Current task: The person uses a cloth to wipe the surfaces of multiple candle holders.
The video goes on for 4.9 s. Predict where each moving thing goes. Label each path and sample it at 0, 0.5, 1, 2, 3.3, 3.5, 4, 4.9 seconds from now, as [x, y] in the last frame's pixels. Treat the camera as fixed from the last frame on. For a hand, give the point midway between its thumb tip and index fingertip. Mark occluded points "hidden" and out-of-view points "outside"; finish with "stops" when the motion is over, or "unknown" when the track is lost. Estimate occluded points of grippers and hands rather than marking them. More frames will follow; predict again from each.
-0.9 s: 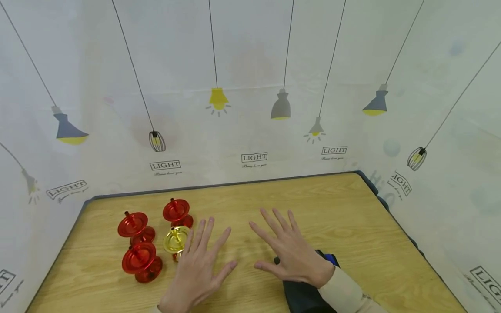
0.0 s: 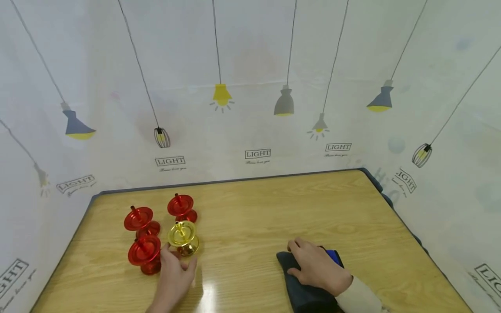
gold candle holder: [184, 239] [187, 237] [228, 228] [249, 243] [254, 242] [252, 251] [256, 238] [250, 253]
dark blue-gray cloth: [305, 287] [303, 282] [262, 231] [270, 250] [274, 255] [273, 260] [274, 252] [272, 261]
left hand: [187, 246] [195, 234] [233, 223] [254, 239] [261, 243] [256, 248] [259, 239] [255, 245]
right hand: [286, 257] [282, 254] [270, 214] [271, 228] [277, 225] [274, 230] [278, 223] [272, 231]

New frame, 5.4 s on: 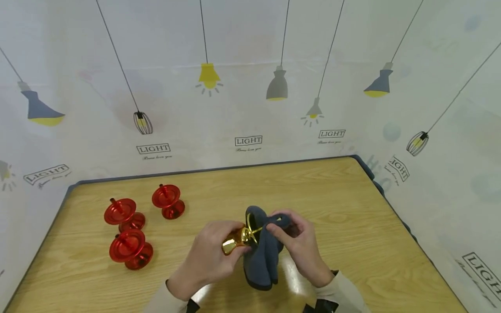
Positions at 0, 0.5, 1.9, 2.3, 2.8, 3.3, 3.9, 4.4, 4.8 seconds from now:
gold candle holder: [244, 236] [243, 257] [245, 241] [245, 239] [243, 260] [249, 236] [247, 255] [246, 236] [243, 241]
dark blue-gray cloth: [264, 250] [268, 265] [269, 253] [266, 253] [268, 265] [269, 252] [272, 264] [266, 250] [265, 254]
left hand: [249, 235] [248, 252] [251, 236] [252, 238] [249, 251] [254, 234] [251, 249] [250, 236] [250, 241]
right hand: [268, 218] [267, 231] [271, 222] [271, 221] [268, 233] [275, 219] [273, 229] [271, 218] [267, 221]

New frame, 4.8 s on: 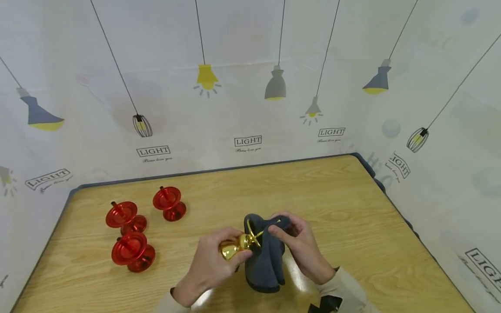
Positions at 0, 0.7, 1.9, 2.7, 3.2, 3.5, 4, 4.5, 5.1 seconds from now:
gold candle holder: [244, 242] [245, 237] [247, 240] [246, 247] [245, 249] [244, 263] [245, 244] [249, 271] [248, 245]
dark blue-gray cloth: [266, 254] [266, 250] [268, 254] [270, 259] [268, 262] [269, 268] [267, 254] [277, 271] [272, 251]
left hand: [250, 242] [248, 237] [251, 240] [253, 244] [252, 248] [252, 253] [248, 243] [254, 264] [250, 240]
right hand: [268, 221] [268, 217] [270, 220] [270, 225] [268, 227] [265, 233] [267, 222] [267, 233] [262, 230]

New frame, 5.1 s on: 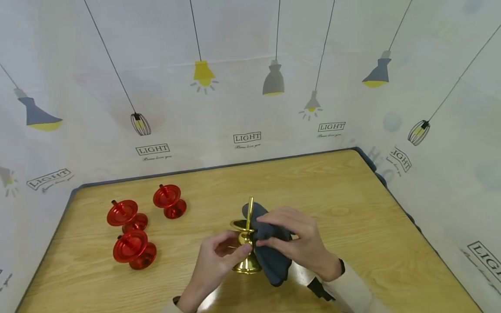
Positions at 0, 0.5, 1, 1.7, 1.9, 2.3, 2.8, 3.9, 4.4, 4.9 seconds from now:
gold candle holder: [247, 242] [248, 247] [250, 246] [245, 243] [245, 239] [242, 239] [239, 228] [234, 230] [226, 230] [232, 227]
dark blue-gray cloth: [271, 247] [273, 252] [269, 249] [268, 249] [266, 242] [263, 244] [261, 234] [254, 233] [244, 234] [253, 232]
left hand: [250, 237] [252, 245] [253, 240] [247, 238] [245, 233] [247, 232] [241, 224] [234, 226] [229, 222] [231, 223]
right hand: [261, 226] [259, 229] [256, 229] [255, 222] [252, 220] [249, 219] [250, 209] [240, 208] [232, 210] [240, 206]

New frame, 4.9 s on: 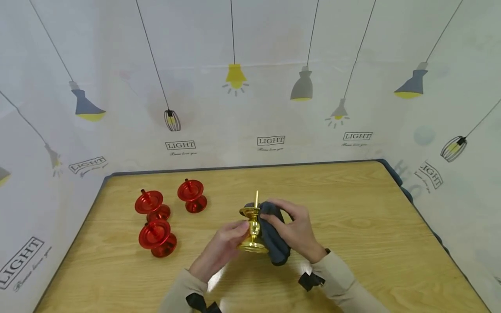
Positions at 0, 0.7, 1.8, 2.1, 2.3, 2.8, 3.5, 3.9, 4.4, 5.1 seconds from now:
gold candle holder: [254, 227] [257, 225] [261, 229] [263, 227] [262, 229] [266, 230] [267, 234] [266, 231] [267, 236] [267, 242]
dark blue-gray cloth: [274, 234] [279, 232] [283, 236] [283, 232] [282, 234] [288, 236] [288, 242] [287, 237] [291, 244] [291, 248]
left hand: [253, 223] [258, 223] [262, 228] [267, 224] [268, 225] [269, 228] [269, 232] [271, 229] stops
right hand: [263, 207] [268, 207] [273, 208] [272, 209] [272, 212] [276, 210] [279, 212] [277, 213] [281, 213] [279, 220]

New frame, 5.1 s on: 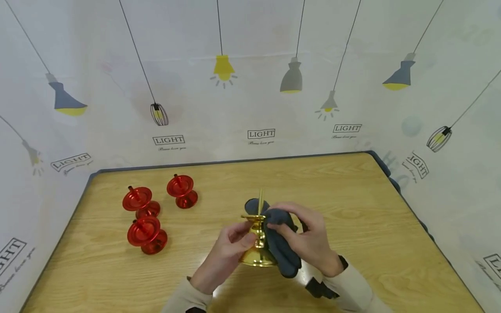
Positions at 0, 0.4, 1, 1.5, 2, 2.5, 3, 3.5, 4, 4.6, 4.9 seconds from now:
gold candle holder: [258, 236] [261, 233] [240, 225] [252, 216] [257, 225] [253, 221] [255, 225] [255, 223] [256, 225] [256, 228] [254, 224]
dark blue-gray cloth: [281, 241] [283, 237] [285, 226] [275, 246] [281, 251] [275, 250] [278, 252] [274, 252] [279, 252] [277, 257] [271, 255]
left hand: [263, 226] [262, 228] [246, 217] [255, 210] [257, 218] [257, 217] [256, 217] [258, 222] stops
right hand: [269, 214] [269, 212] [286, 201] [270, 218] [277, 221] [274, 220] [275, 219] [275, 223] [276, 220] [276, 224] [274, 224]

